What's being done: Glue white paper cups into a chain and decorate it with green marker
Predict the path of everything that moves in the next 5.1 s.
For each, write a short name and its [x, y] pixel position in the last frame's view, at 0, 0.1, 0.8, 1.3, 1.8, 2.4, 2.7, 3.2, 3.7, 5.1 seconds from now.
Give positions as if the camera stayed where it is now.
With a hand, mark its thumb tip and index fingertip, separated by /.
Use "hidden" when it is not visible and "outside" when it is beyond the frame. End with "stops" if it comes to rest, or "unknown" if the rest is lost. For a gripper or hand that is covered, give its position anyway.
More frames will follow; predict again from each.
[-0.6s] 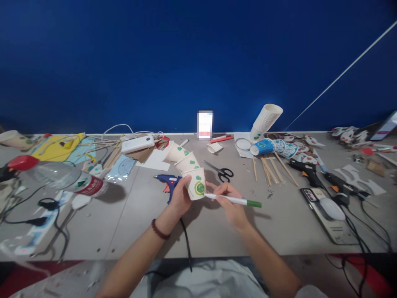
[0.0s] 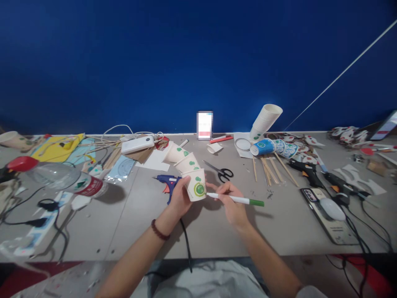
left hand: [190, 176]/[199, 173] [190, 176]/[200, 173] [191, 176]/[200, 173] [191, 176]/[201, 173] [191, 176]/[201, 173] [194, 177]/[206, 179] stops
right hand: [217, 195]/[221, 196] [218, 195]/[221, 196] [217, 195]/[220, 196] [217, 195]/[220, 196] [217, 192]/[220, 194] [215, 190]/[217, 191] [213, 190]/[215, 190] [214, 189]/[216, 190] stops

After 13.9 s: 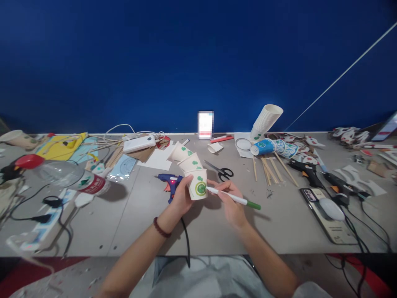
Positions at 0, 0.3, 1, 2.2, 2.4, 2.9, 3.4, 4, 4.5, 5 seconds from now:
chain of white paper cups with green prints: [192, 166] [194, 169] [196, 170] [201, 172] stops
left hand: [193, 175]/[201, 173] [195, 176]/[203, 176] [195, 175]/[203, 176] [201, 181]/[203, 173] stops

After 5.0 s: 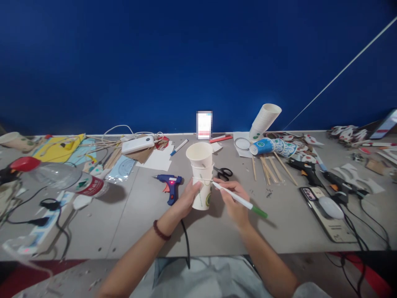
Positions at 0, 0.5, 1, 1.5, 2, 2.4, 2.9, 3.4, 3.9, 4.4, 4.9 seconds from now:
left hand: [201, 181]/[206, 178] [200, 180]/[206, 176] [200, 183]/[203, 174] [206, 189]/[204, 172] [205, 189]/[204, 173] [204, 189]/[204, 173] [204, 189]/[205, 174] [204, 189]/[206, 177] [204, 189]/[207, 176] [204, 189]/[207, 174] [199, 181]/[206, 177]

